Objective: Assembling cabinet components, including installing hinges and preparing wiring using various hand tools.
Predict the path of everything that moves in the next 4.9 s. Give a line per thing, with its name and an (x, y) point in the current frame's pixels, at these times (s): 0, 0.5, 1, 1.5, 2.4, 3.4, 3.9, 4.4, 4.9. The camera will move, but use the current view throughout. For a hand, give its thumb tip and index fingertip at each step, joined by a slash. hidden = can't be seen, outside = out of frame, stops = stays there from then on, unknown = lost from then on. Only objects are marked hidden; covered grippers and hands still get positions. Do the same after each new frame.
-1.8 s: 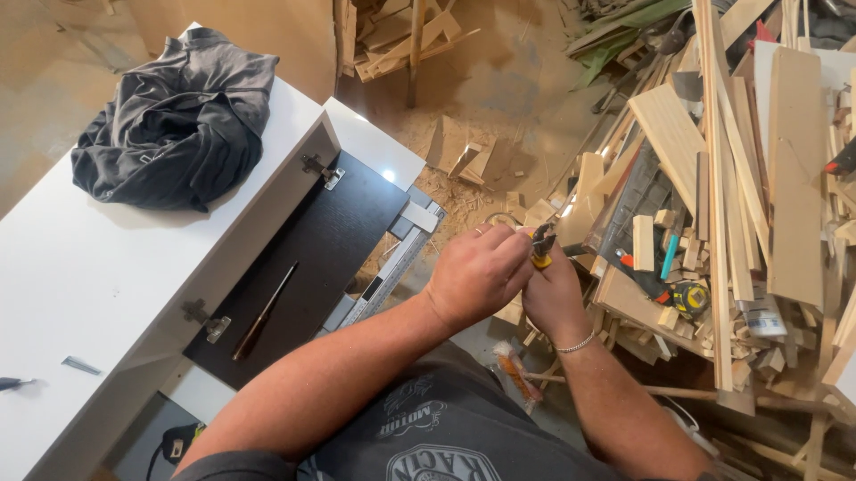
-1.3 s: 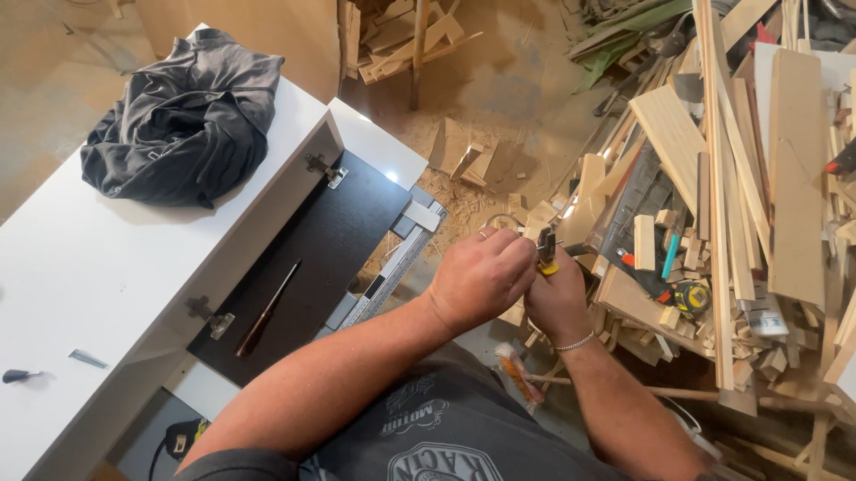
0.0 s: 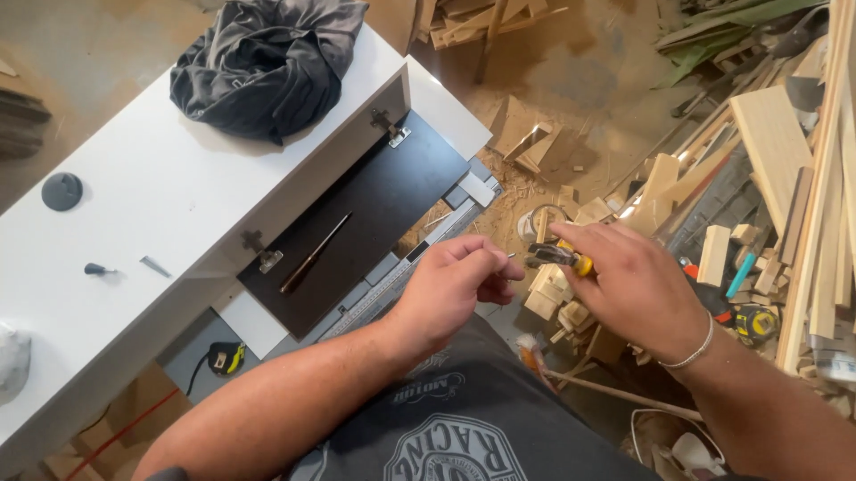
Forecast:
yellow-handled pliers: (572, 261) (554, 249) (555, 253) (556, 253) (558, 243) (573, 234) (583, 223) (576, 219) (576, 220)
short silver screw: (510, 255) (497, 267) (500, 274) (504, 270) (507, 267) (516, 261) stops
left hand: (501, 256)/(514, 271) (484, 272)/(499, 283) (488, 273)/(504, 282) (494, 270)/(502, 281) (496, 266)/(515, 267) (508, 260)/(518, 282) (501, 266)/(511, 281) stops
right hand: (567, 271)/(550, 225) (549, 242)/(535, 199) (570, 229)/(540, 202) (574, 223)/(544, 199) (569, 225)/(546, 194) (585, 210)/(552, 194) (608, 186)/(564, 162) (596, 177)/(559, 158) (601, 178)/(563, 158)

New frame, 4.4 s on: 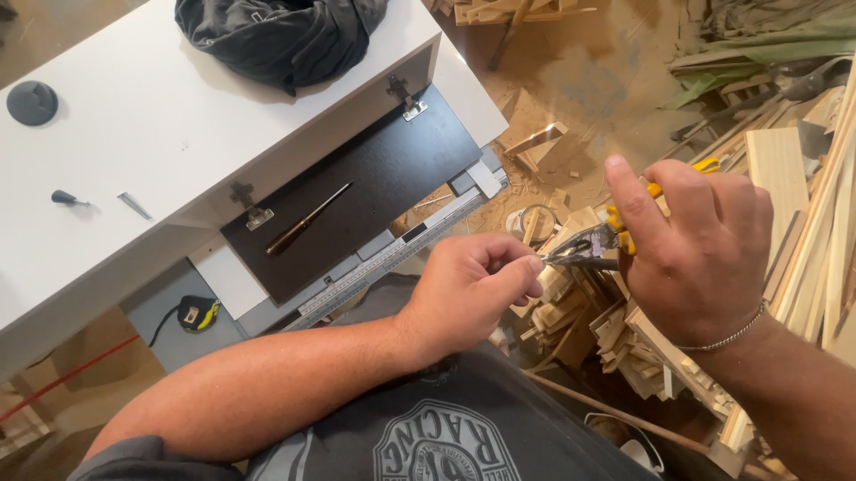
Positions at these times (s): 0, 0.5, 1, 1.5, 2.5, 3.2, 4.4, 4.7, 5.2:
yellow-handled pliers: (619, 230) (618, 230) (618, 233) (616, 233) (639, 233) (616, 292) (540, 261) (563, 250) (525, 245)
short silver screw: (546, 259) (546, 258) (548, 260) (547, 259) (541, 276) (541, 269) (534, 264) (531, 264) (483, 287)
left hand: (534, 264)/(539, 288) (535, 259)/(541, 282) (539, 264)/(543, 288) (537, 263)/(539, 288) (534, 279)/(526, 308) (533, 272)/(537, 300) (521, 272)/(531, 280) (513, 273)/(530, 275) (476, 291)/(475, 287)
right hand: (649, 189)/(614, 163) (654, 192)/(617, 164) (648, 189)/(614, 172) (640, 191)/(613, 170) (633, 240)/(611, 209) (567, 292)/(542, 266) (519, 265)/(505, 231) (548, 231)/(541, 202) (494, 257)/(489, 241)

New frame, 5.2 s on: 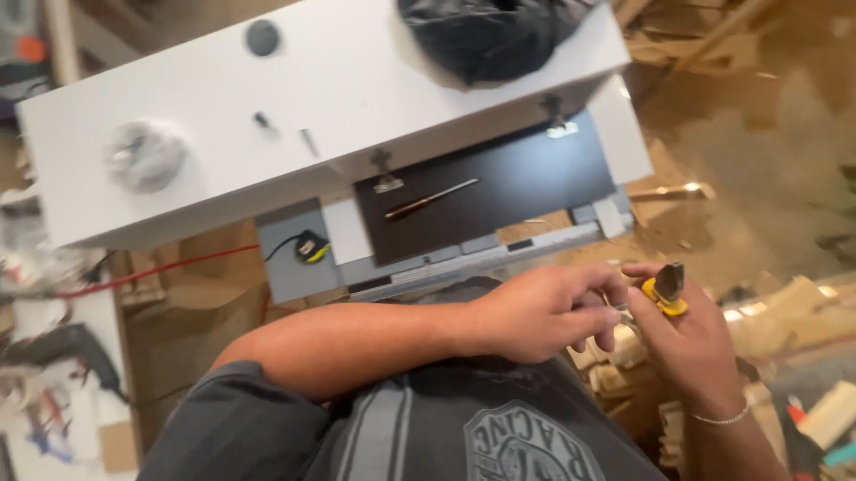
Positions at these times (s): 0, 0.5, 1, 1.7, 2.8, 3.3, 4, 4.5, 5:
yellow-handled pliers: (666, 293) (411, 263) (338, 248) stops
small black knob: (262, 120) (262, 120) (262, 120) hidden (202, 177) (209, 177) (223, 202) (232, 208) (233, 212)
short silver screw: (625, 317) hidden hidden hidden outside (95, 147) outside stops
long silver screw: (272, 134) (272, 134) (272, 134) hidden (217, 169) (221, 163) hidden hidden hidden
left hand: (617, 318)/(614, 314) (345, 297)/(350, 292) (272, 271)/(273, 265) (267, 139)/(264, 106) (211, 168)/(211, 171) (213, 178)/(212, 172) (221, 205)/(232, 202) (229, 209)/(236, 205) (222, 203)/(242, 214)
right hand: (631, 292)/(626, 276) (414, 277)/(414, 258) (323, 250)/(342, 235) (306, 168)/(307, 180) (228, 153)/(237, 152) (263, 144)/(264, 144) (247, 190)/(260, 211) (239, 200)/(246, 210) (240, 206)/(241, 213)

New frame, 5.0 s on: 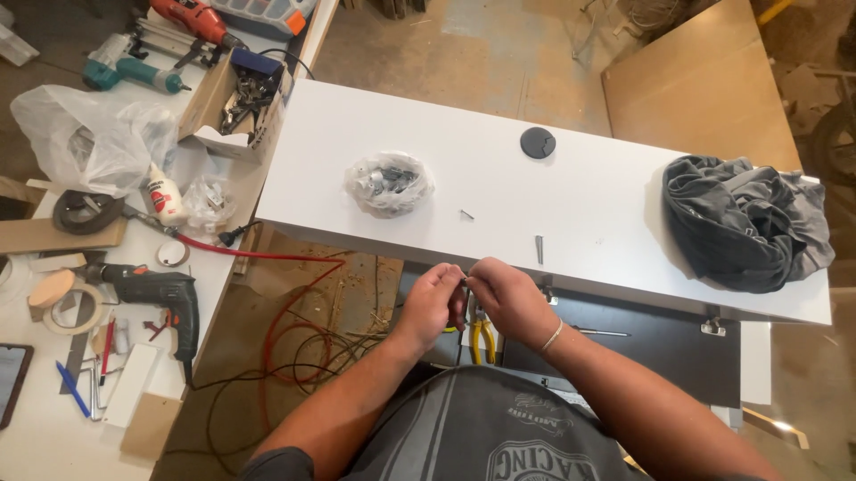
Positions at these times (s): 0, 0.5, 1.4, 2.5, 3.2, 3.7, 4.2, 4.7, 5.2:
small black knob: (461, 281) (459, 269) (437, 273) (463, 283) (467, 288) (471, 294) (472, 294) (476, 299) (482, 304)
long silver screw: hidden hidden hidden (474, 280) (478, 286) (485, 293) (484, 294) (491, 298) (497, 305)
left hand: (457, 269)/(469, 287) (456, 253)/(463, 265) (429, 264)/(442, 272) (452, 267)/(469, 277) (464, 279)/(472, 279) (473, 293)/(478, 288) (474, 295)/(479, 289) (480, 299)/(484, 291) (488, 311)/(488, 287)
right hand: (476, 281)/(472, 287) (483, 263)/(479, 273) (453, 256)/(461, 230) (484, 277)/(473, 276) (490, 280)/(484, 283) (491, 282)/(497, 314) (497, 293)/(490, 295) (504, 290)/(502, 314) (507, 297)/(508, 325)

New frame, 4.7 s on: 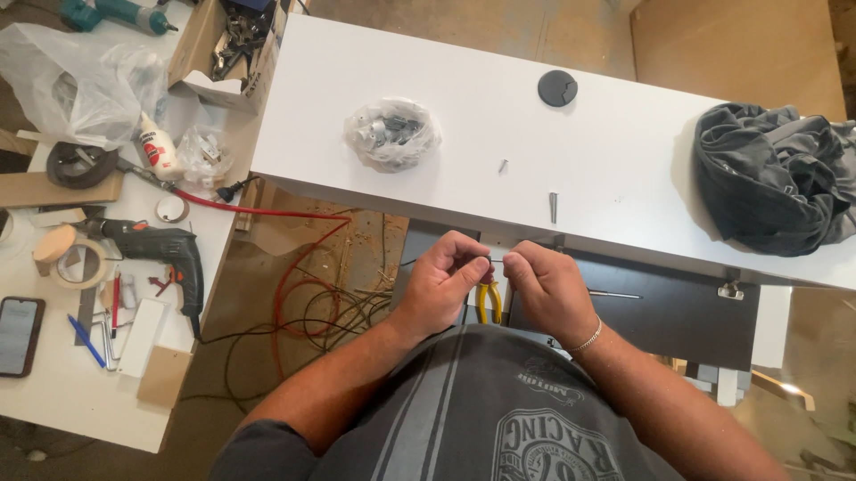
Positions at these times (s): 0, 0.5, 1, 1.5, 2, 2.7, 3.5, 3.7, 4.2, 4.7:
small black knob: (480, 261) (486, 266) (492, 270) (493, 280) (498, 287) (495, 289) (501, 293) (502, 293) (501, 291) (507, 300)
long silver screw: (496, 261) (502, 267) (508, 270) (509, 281) (512, 286) (518, 287) (518, 291) (520, 291) (520, 287) (519, 299)
left hand: (485, 261)/(489, 253) (492, 274)/(494, 249) (495, 274)/(502, 267) (501, 280)/(504, 282) (502, 296)/(498, 276) (502, 299)/(499, 285) (504, 299)/(505, 285) (503, 298)/(505, 286) (505, 299)/(502, 284) (509, 303)/(508, 304)
right hand: (510, 252)/(507, 276) (513, 259)/(514, 288) (519, 259)/(514, 290) (520, 269)/(515, 297) (521, 274)/(516, 303) (571, 257)/(528, 297) (530, 280)/(517, 305) (533, 280)/(517, 304) (541, 279)/(517, 300) (528, 290)/(518, 304)

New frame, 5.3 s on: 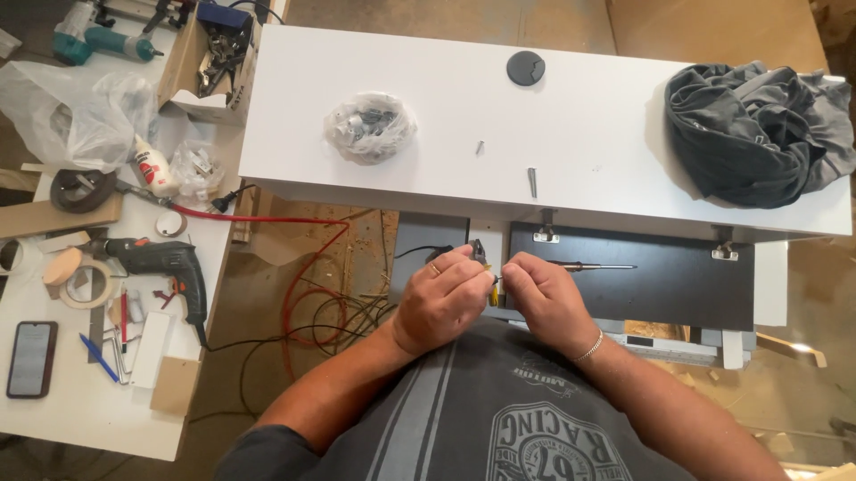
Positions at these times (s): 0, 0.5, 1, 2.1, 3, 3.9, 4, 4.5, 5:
amber-handled screwdriver: (575, 266) (575, 266) (575, 266) (684, 301) (691, 305) (657, 324) (657, 328) (671, 352) (662, 342)
small black knob: (491, 278) (508, 289) (539, 296) (537, 327) hidden hidden (545, 330) (560, 335) (563, 329)
long silver screw: (499, 278) (515, 287) (543, 296) (545, 324) (551, 313) (542, 319) (549, 325) hidden hidden
left hand: (499, 284)/(496, 277) (503, 276)/(504, 298) (545, 297)/(543, 300) (537, 308)/(542, 338) (538, 292)/(545, 329) (520, 284)/(529, 335) (524, 287)/(531, 338) (548, 294)/(532, 339) (549, 290)/(530, 335)
right hand: (509, 264)/(503, 289) (525, 273)/(520, 293) (549, 287)/(543, 300) (709, 291)/(732, 269) (734, 304)/(758, 285) (697, 336)/(702, 319) (700, 338)/(703, 317) (711, 371)/(696, 348) (690, 329)/(708, 361)

